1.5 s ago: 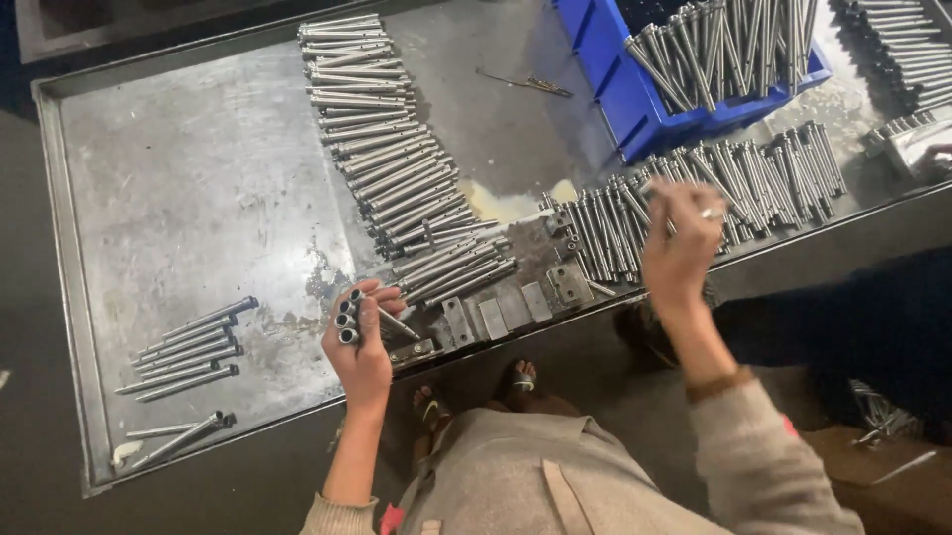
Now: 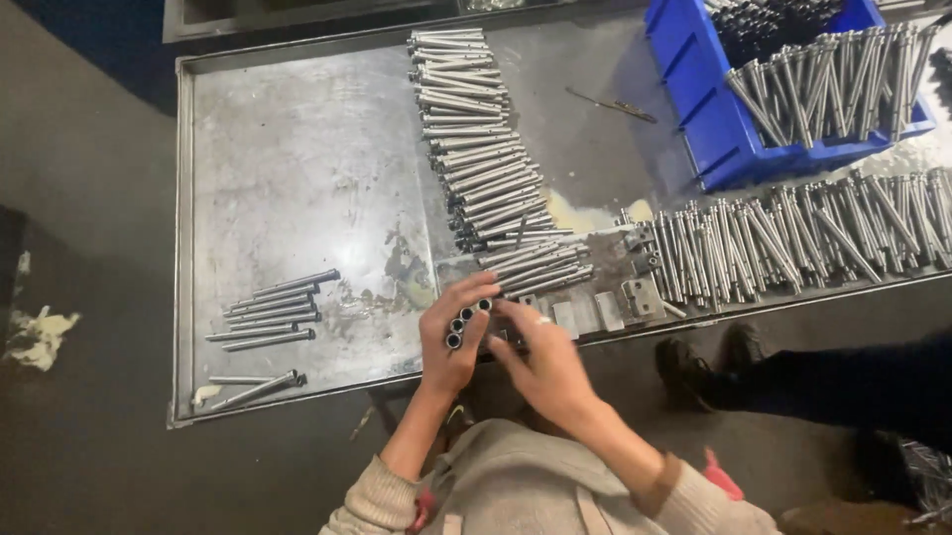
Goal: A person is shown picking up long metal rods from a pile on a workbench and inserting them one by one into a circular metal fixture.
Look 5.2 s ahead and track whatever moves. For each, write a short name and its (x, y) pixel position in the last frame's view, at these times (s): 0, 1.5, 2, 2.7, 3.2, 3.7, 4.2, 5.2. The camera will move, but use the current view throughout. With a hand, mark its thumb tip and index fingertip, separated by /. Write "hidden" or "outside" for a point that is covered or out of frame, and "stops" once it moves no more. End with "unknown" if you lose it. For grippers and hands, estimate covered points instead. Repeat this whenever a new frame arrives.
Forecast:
small bunch of steel tubes: (467, 321) (453, 311) (465, 301) (469, 300) (449, 319) (444, 317) (451, 309) (458, 297)
steel tube: hidden (445, 408) (586, 329) hidden hidden hidden hidden hidden
steel tube: hidden hidden hidden hidden (491, 396) (489, 398) (542, 377) (658, 335)
left hand: (484, 304)/(497, 281) (444, 298)/(482, 286) (458, 304)/(487, 273) (446, 310)/(465, 259) (436, 300)/(462, 329) (444, 301)/(472, 324) (447, 293)/(482, 307) (449, 296)/(484, 288)
right hand: (493, 343)/(490, 308) (446, 415)/(472, 440) (559, 337)/(559, 335) (654, 254)/(663, 225) (483, 361)/(488, 392) (483, 352)/(471, 379) (528, 375)/(520, 365) (626, 344)/(621, 343)

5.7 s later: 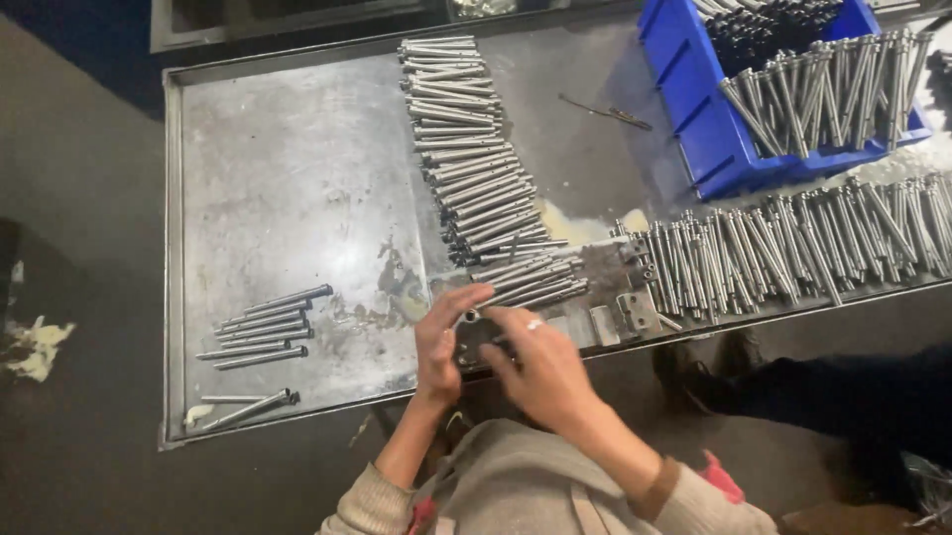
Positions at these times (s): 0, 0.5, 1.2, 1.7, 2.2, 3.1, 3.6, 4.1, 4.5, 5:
small bunch of steel tubes: (470, 318) (441, 340) (444, 339) (451, 338) (450, 336) hidden hidden hidden hidden hidden
steel tube: hidden (486, 417) (505, 411) (590, 334) (642, 340) hidden hidden hidden hidden hidden
steel tube: hidden hidden hidden hidden hidden (485, 416) (507, 413) (581, 343) (605, 374) (707, 294)
left hand: (444, 330)/(491, 287) (429, 317)/(479, 303) (435, 317)/(475, 310) (432, 318)/(479, 311) (424, 322)/(472, 310) (422, 336)/(461, 284) (420, 327)/(471, 290) (426, 322)/(475, 294) (436, 325)/(468, 298) (330, 394)/(336, 372)
right hand: (484, 350)/(485, 317) (481, 378)/(469, 409) (494, 373)/(501, 408) (563, 336)/(562, 324) (609, 345)/(610, 346) (477, 371)/(471, 405) (496, 370)/(486, 395) (547, 344)/(545, 336) (566, 385)/(563, 374) (696, 286)/(710, 261)

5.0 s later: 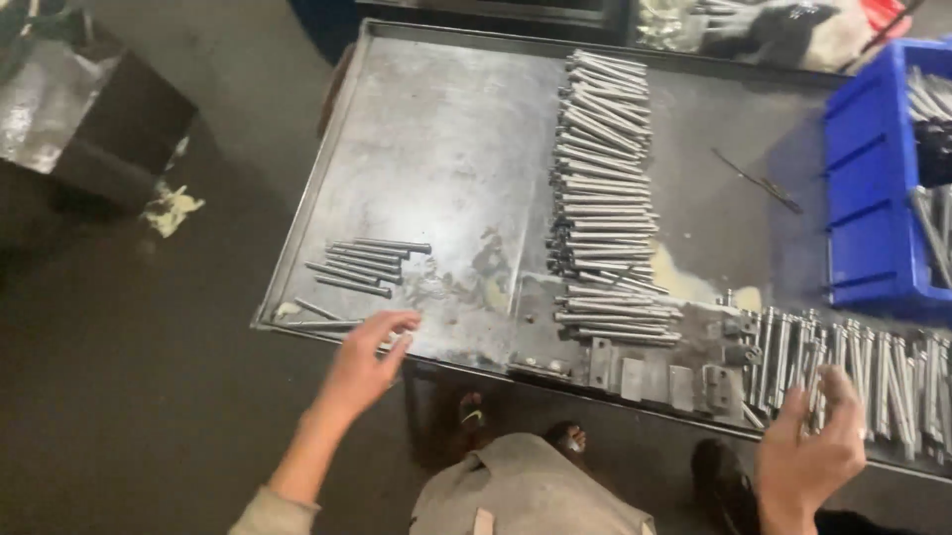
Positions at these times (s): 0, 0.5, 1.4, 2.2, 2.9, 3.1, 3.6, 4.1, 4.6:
large bunch of steel tubes: (364, 266) (378, 267) (376, 275) (521, 319) (525, 317) (527, 315) (534, 321) (525, 316) (525, 326)
steel tube: (815, 398) (628, 359) (562, 379) (580, 394) (552, 413) (548, 406) (649, 397) (830, 376) hidden
left hand: (407, 339)/(419, 322) (357, 303)/(393, 243) (406, 265)/(390, 275) (564, 329)/(550, 314) (563, 330)/(551, 316) (565, 327)/(554, 312) (572, 324)/(559, 311) (562, 309)/(551, 308) (571, 328)/(555, 319)
right hand: (805, 385)/(832, 366) (622, 355)/(624, 343) (569, 378)/(560, 372) (575, 390)/(553, 406) (555, 397)/(535, 413) (548, 396)/(529, 417) (609, 393)/(610, 386) (818, 368)/(816, 360) (571, 334)/(571, 333)

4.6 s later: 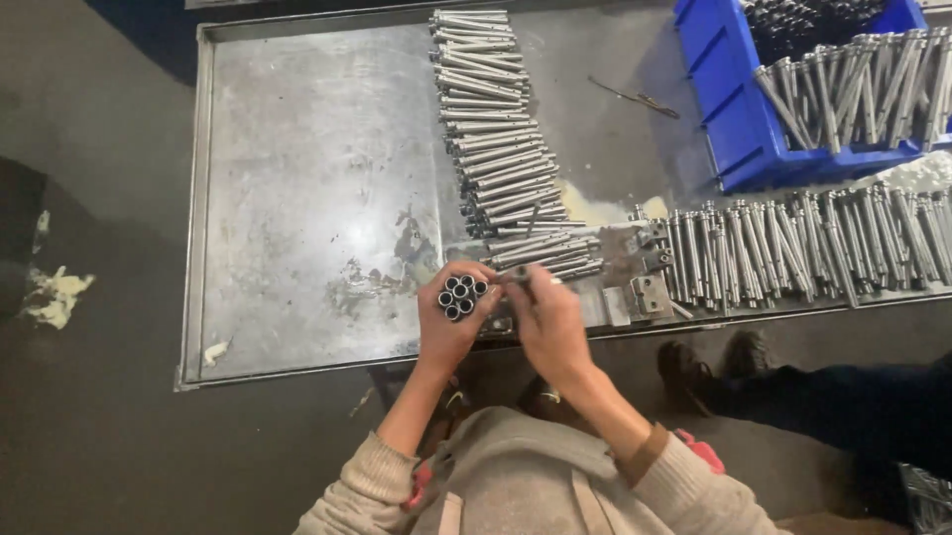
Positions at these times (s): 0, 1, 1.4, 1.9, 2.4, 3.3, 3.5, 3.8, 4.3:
large bunch of steel tubes: (460, 296) (448, 290) (452, 284) (456, 281) (434, 285) (438, 292) (441, 291) (435, 288) (442, 281)
steel tube: (513, 276) (494, 385) (491, 382) (492, 379) (485, 384) (493, 385) (492, 386) (493, 386) (466, 230)
left hand: (503, 284)/(486, 280) (492, 281)/(474, 286) (493, 277)/(477, 277) (492, 277)/(485, 269) (464, 275)/(472, 276) (474, 282)/(472, 277) (475, 282)/(474, 277) (465, 282)/(474, 278) (471, 273)/(472, 265)
right hand: (507, 289)/(507, 288) (486, 343)/(471, 366) (485, 341)/(474, 365) (489, 332)/(478, 360) (481, 356)/(464, 367) (492, 343)/(478, 370) (490, 341)/(482, 373) (490, 342)/(491, 383) (469, 218)/(489, 270)

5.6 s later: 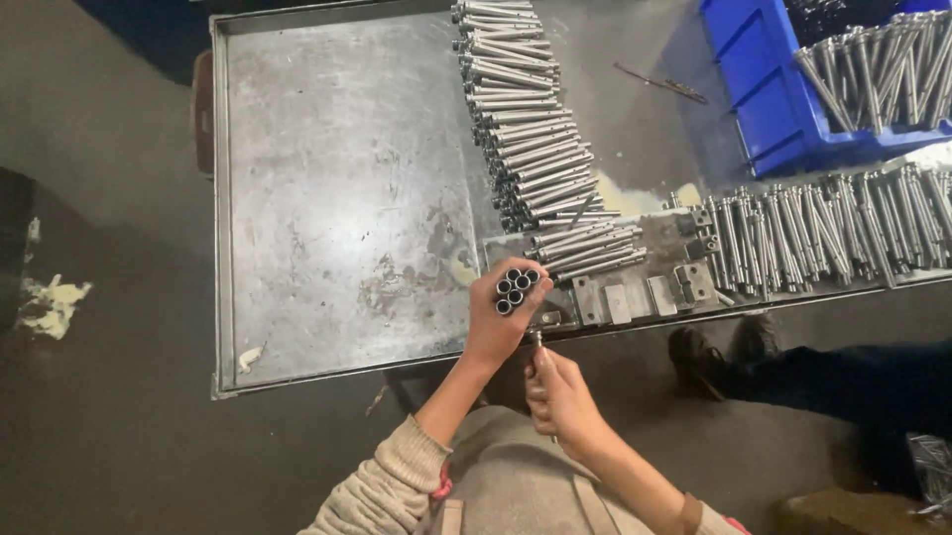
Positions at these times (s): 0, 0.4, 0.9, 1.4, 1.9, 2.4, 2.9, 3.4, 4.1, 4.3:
large bunch of steel tubes: (515, 290) (514, 294) (515, 292) (515, 288) (529, 293) (537, 291) (505, 281) (507, 289) (518, 282) (513, 285)
steel tube: (544, 385) (546, 372) (573, 373) (637, 313) (654, 333) (707, 262) hidden hidden hidden hidden
steel tube: hidden hidden hidden hidden hidden hidden (548, 367) (565, 364) (651, 313) (651, 311)
left hand: (552, 280)/(546, 277) (555, 281)/(550, 281) (558, 278)/(551, 276) (550, 271)/(548, 266) (560, 278)/(558, 261) (580, 285)/(568, 261) (541, 271)/(534, 283) (546, 265)/(534, 286) (556, 263)/(545, 279) (548, 260)/(542, 279)
right hand: (540, 351)/(523, 372) (545, 344)/(530, 366) (566, 336)/(555, 361) (629, 320)/(620, 307) (618, 345)/(618, 342) (682, 252)/(673, 244) (541, 336)/(533, 370) (560, 338)/(549, 362) (614, 322)/(612, 318) (608, 323)/(614, 318)

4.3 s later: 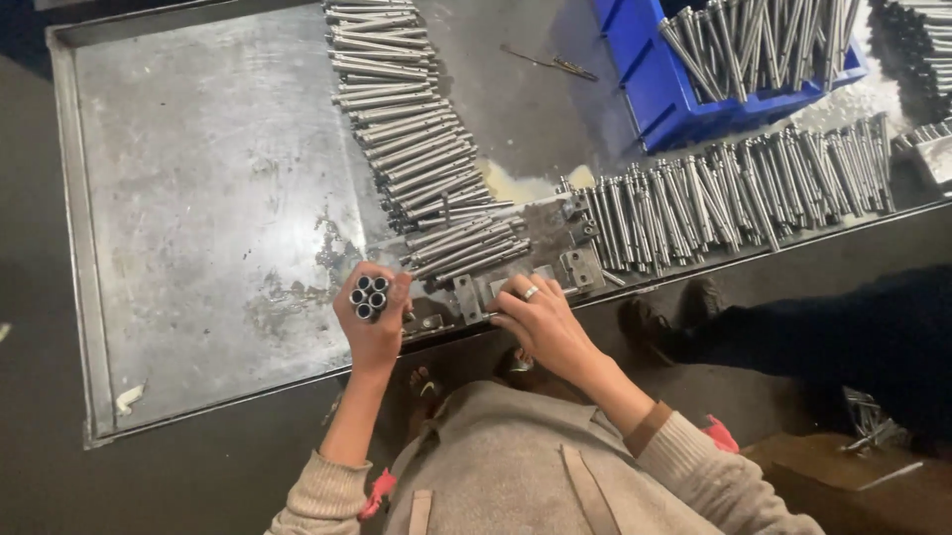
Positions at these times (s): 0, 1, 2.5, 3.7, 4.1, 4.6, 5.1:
large bunch of steel tubes: (370, 297) (357, 299) (360, 302) (357, 303) (361, 298) (350, 315) (370, 307)
steel tube: (533, 303) (534, 344) (535, 305) hidden hidden hidden hidden
steel tube: hidden hidden hidden (427, 372) (425, 380) (446, 373) (529, 297)
left hand: (405, 267)/(403, 286) (389, 271)/(388, 288) (386, 269)/(391, 286) (385, 289)/(401, 266) (376, 278)/(379, 244) (366, 285)/(401, 272) (383, 281)/(411, 280)
right hand: (490, 320)/(498, 314) (498, 366)/(497, 358) (495, 321)/(506, 317) (426, 355)/(407, 383) (427, 353)/(413, 379) (448, 375)/(434, 371) (490, 310)/(498, 306)

